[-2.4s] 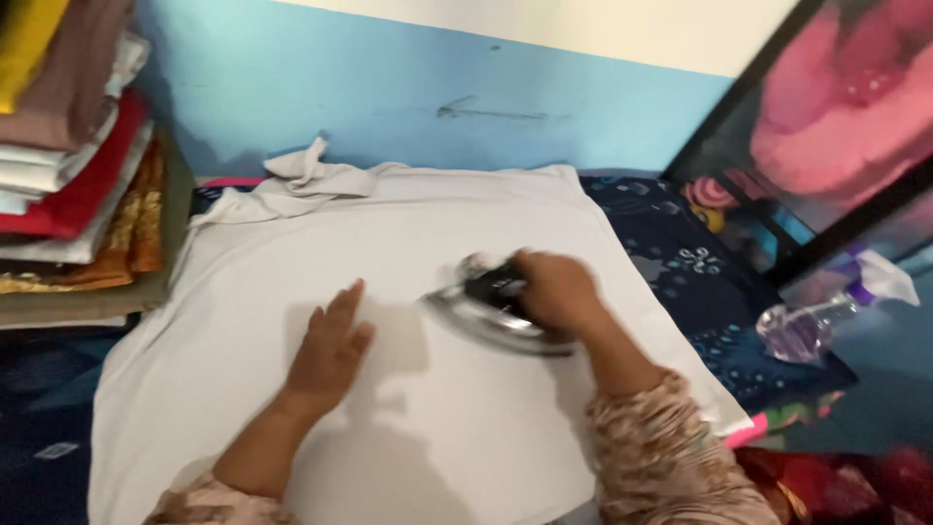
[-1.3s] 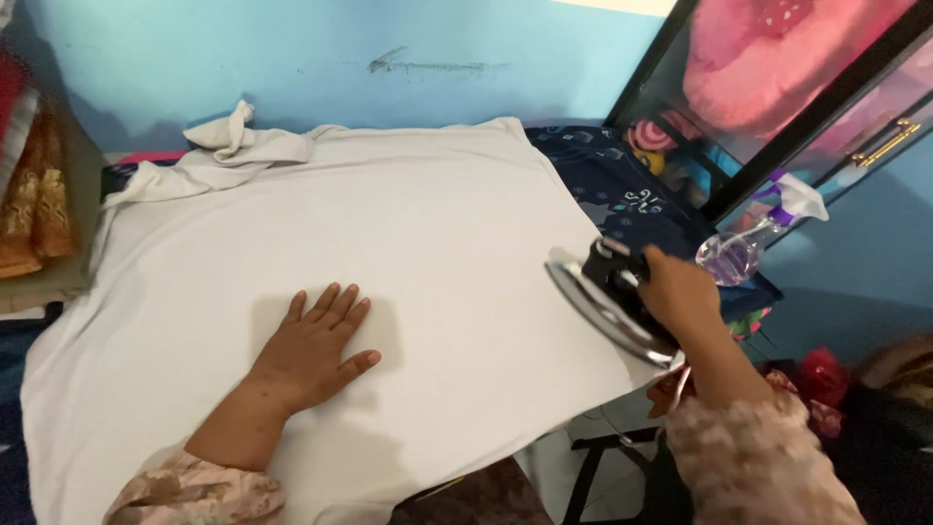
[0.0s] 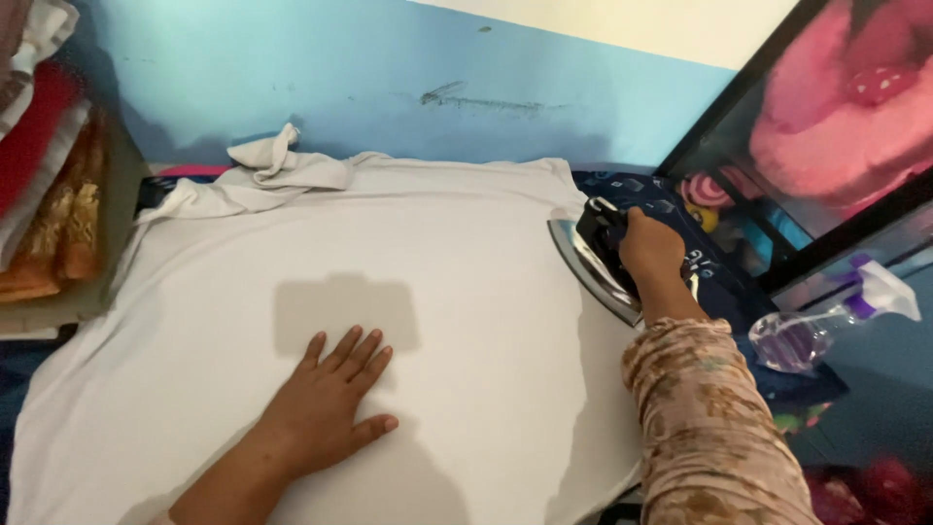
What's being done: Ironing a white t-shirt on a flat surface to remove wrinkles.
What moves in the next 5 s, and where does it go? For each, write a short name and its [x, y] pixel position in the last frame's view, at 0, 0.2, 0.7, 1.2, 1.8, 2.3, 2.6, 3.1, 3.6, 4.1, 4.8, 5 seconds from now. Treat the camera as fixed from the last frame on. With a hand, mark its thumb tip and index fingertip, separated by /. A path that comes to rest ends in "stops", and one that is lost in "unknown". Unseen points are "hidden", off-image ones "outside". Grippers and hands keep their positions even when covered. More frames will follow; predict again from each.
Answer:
black and silver clothes iron: [604, 260] [597, 310] [608, 411] [491, 265] [660, 339] [615, 423] [415, 436] [389, 518] [639, 365] [349, 342] [170, 407] [184, 435]
white t-shirt: [357, 335] [357, 335] [357, 335] [357, 335] [357, 335] [409, 355] [418, 337] [386, 332] [417, 343] [424, 350] [417, 344] [412, 355]
left hand: [394, 419]/[388, 348] [391, 418]/[386, 350] [400, 423]/[388, 358] [400, 420]/[390, 353] [346, 414]/[327, 333] [34, 444]/outside [37, 419]/outside [52, 425]/[10, 423] [63, 397]/[4, 427] [29, 402]/[20, 405] [0, 396]/[13, 391] outside/[14, 399]
right hand: [631, 240]/[634, 227] [629, 296]/[631, 283] [648, 396]/[646, 360] [523, 234]/[522, 229] [693, 313]/[687, 305] [637, 400]/[642, 376] [453, 403]/[447, 381] [443, 461]/[417, 446] [672, 342]/[662, 319] [379, 305]/[366, 283] [205, 355]/[193, 333] [218, 389]/[202, 362]

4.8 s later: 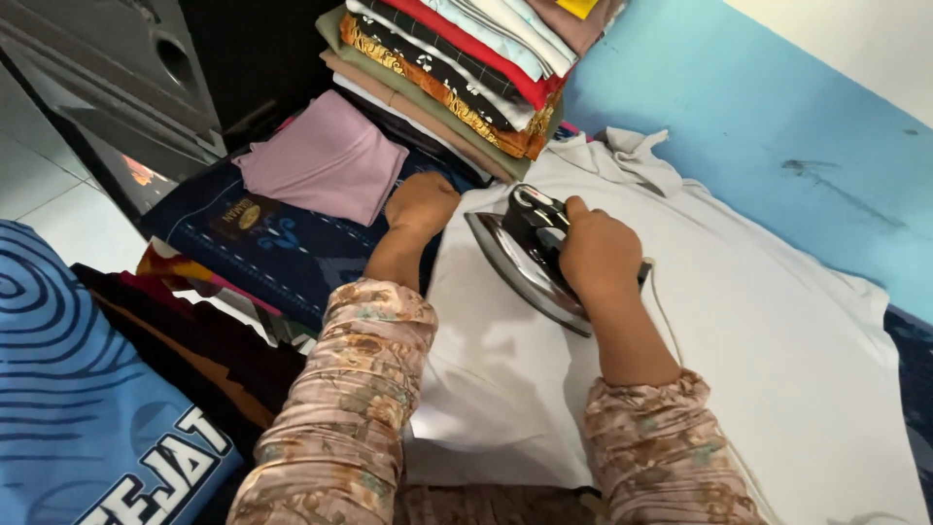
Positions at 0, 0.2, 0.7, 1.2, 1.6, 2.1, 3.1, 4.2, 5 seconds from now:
black and silver clothes iron: [534, 257] [536, 277] [530, 291] [542, 287] [736, 323] [869, 431] [590, 398] [665, 441] [530, 370]
white t-shirt: [656, 343] [654, 346] [648, 350] [648, 345] [639, 341] [633, 348] [601, 338] [633, 344] [656, 348]
left hand: [458, 194]/[451, 197] [465, 197]/[457, 200] [456, 197]/[457, 202] [464, 205]/[457, 210] [450, 210]/[456, 216] [472, 213]/[457, 208] [441, 217]/[440, 207] [448, 216]/[453, 208] [455, 205]/[457, 197]
right hand: [580, 240]/[576, 223] [579, 263]/[576, 242] [572, 278]/[563, 253] [587, 275]/[581, 252] [778, 315]/[782, 299] [922, 419]/[929, 425] [639, 378]/[636, 365] [724, 452]/[715, 410] [587, 361]/[579, 334]

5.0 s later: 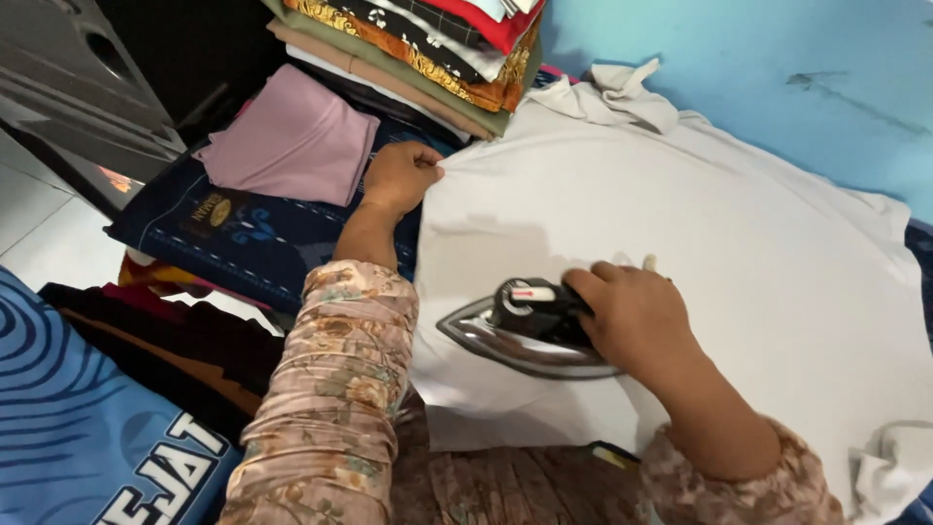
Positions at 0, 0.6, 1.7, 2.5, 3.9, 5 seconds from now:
black and silver clothes iron: [531, 330] [520, 281] [746, 305] outside outside outside
white t-shirt: [663, 292] [642, 285] [587, 265] [587, 265] [623, 284] [666, 273]
left hand: [439, 170]/[440, 162] [430, 166]/[427, 163] [628, 360]/[634, 291] [609, 370]/[648, 296] [423, 297]/[377, 288] [382, 177]/[365, 145]
right hand: [587, 314]/[577, 288] [572, 272]/[572, 261] [812, 298]/[809, 285] outside outside unknown

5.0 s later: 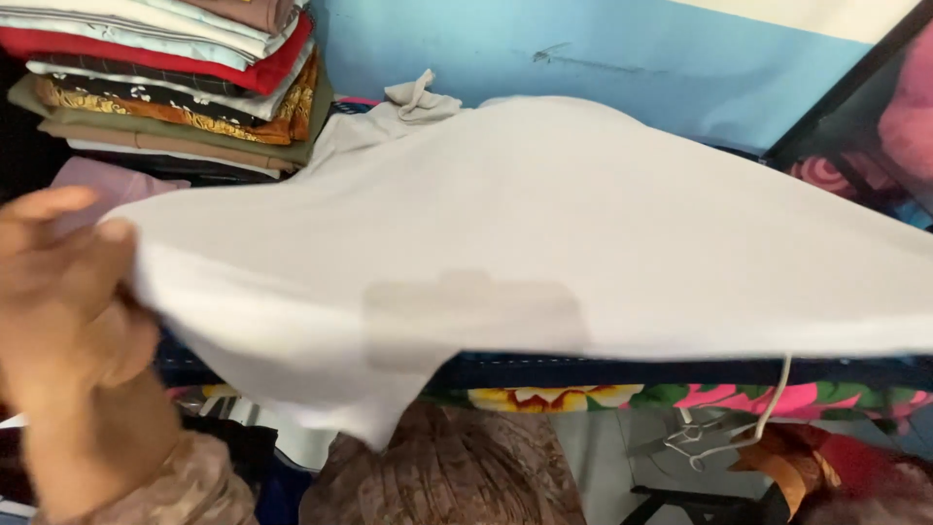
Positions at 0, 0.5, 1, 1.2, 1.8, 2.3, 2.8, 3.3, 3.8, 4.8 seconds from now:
white t-shirt: [510, 241] [519, 300] [526, 345] [529, 319] [514, 308] [482, 317] [495, 306] [498, 299] [478, 307] [477, 302]

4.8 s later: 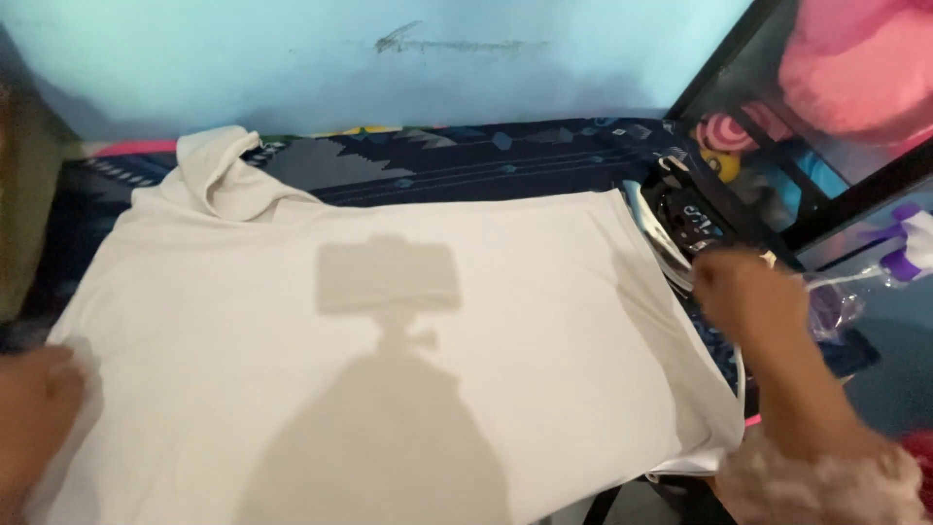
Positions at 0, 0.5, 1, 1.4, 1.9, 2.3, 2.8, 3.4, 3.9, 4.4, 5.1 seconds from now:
black and silver clothes iron: [679, 222] [679, 222] [675, 206] [440, 270] [202, 248] [301, 298] [363, 317] [229, 307] [215, 326] [238, 299] [227, 353]
white t-shirt: [386, 365] [414, 366] [415, 351] [398, 349] [384, 349] [404, 356] [412, 355] [392, 343] [378, 345] [385, 344] [387, 351]
left hand: [71, 368]/[75, 354] [68, 349]/[56, 343] [57, 342]/[59, 328] [33, 357]/[50, 331] [20, 382]/[65, 344] [33, 373]/[68, 328] [44, 364]/[72, 318] [36, 375]/[32, 331] outside outside/[11, 371] outside/[3, 374]

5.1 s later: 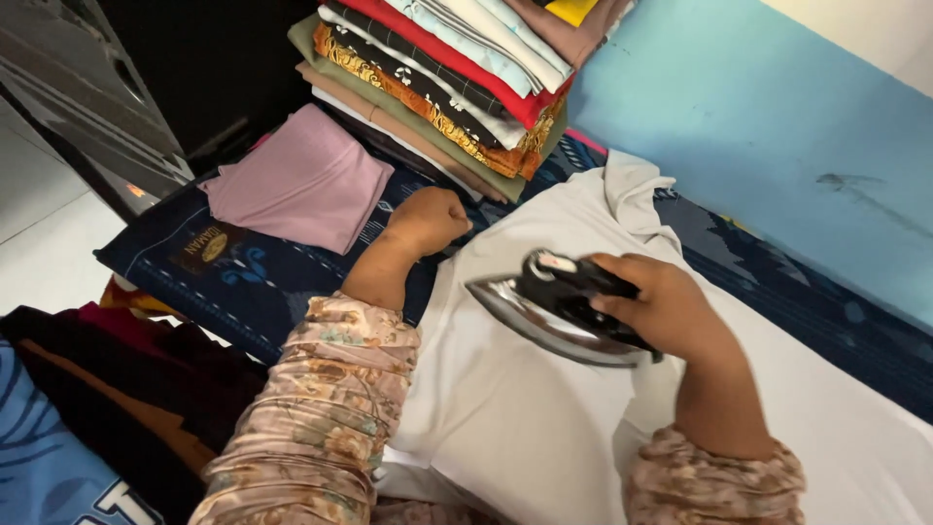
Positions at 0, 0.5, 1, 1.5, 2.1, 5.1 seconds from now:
black and silver clothes iron: [563, 309] [564, 299] [589, 319] [614, 275] [594, 280] [622, 333]
white t-shirt: [612, 391] [622, 392] [624, 402] [618, 390] [615, 388] [630, 420]
left hand: [467, 221]/[461, 226] [468, 215]/[461, 228] [467, 242]/[461, 244] [471, 236]/[463, 238] [482, 239]/[499, 233] unknown
right hand: [594, 303]/[585, 255] [593, 289]/[590, 241] [617, 311]/[600, 276] [643, 261]/[658, 221] [625, 266]/[637, 223] [647, 317]/[656, 272]

